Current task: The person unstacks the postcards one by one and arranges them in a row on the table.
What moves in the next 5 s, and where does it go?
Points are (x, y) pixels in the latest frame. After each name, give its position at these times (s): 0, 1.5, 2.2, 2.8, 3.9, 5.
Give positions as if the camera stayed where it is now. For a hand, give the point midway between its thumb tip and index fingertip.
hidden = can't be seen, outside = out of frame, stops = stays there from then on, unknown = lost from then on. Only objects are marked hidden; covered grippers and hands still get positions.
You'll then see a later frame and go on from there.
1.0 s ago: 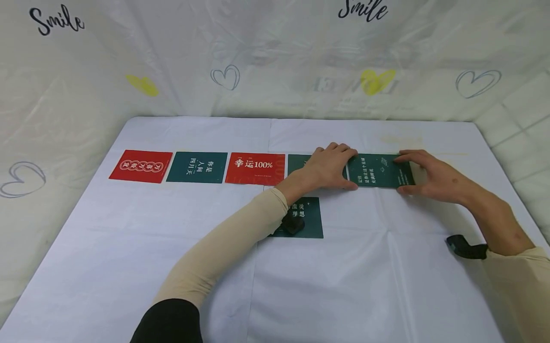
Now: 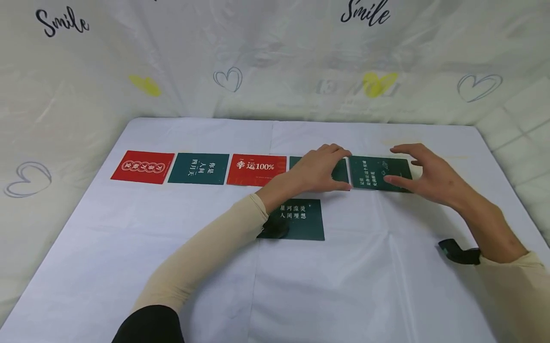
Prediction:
teal postcard with two lines of white text and a star: (290, 219) (290, 219) (290, 219) (290, 219) (294, 210) (317, 179)
left hand: (359, 171) (308, 187) (294, 205) (286, 213) (285, 212) (305, 182)
right hand: (396, 166) (341, 188) (321, 208) (312, 225) (319, 212) (350, 185)

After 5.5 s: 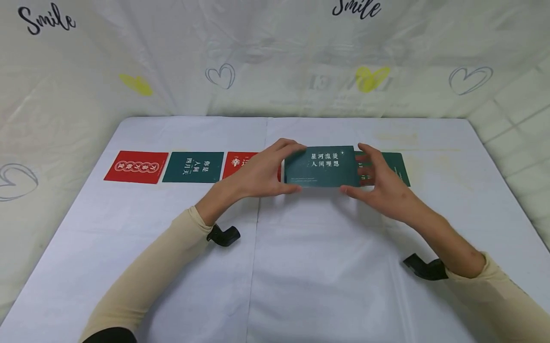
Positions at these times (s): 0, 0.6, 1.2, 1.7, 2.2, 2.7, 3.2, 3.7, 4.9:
teal postcard with two lines of white text and a star: (321, 167) (334, 162) (345, 155) (365, 151) (379, 150) (388, 151) (395, 151) (408, 149) (435, 151)
left hand: (311, 170) (324, 164) (333, 157) (345, 150) (358, 151) (368, 153) (374, 152) (384, 153) (411, 155)
right hand: (358, 165) (370, 159) (385, 153) (405, 149) (419, 150) (426, 151) (435, 152) (450, 153) (476, 156)

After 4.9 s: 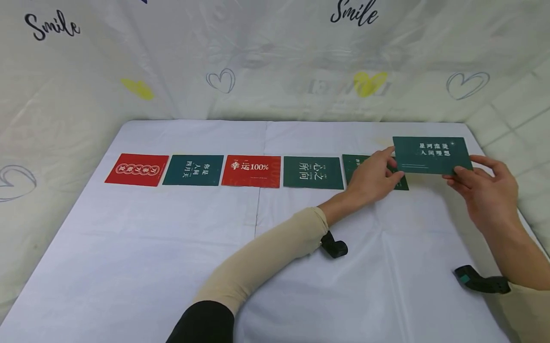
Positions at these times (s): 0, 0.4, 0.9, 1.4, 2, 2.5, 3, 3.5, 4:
teal postcard with two lines of white text and a star: (432, 155) (437, 156) (446, 157) (447, 161) (443, 169) (440, 173) stops
left hand: (409, 160) (415, 161) (424, 167) (432, 173) (431, 180) (429, 193) unknown
right hand: (474, 160) (477, 161) (485, 162) (487, 165) (485, 177) (483, 182) (483, 185) (481, 160) (451, 141)

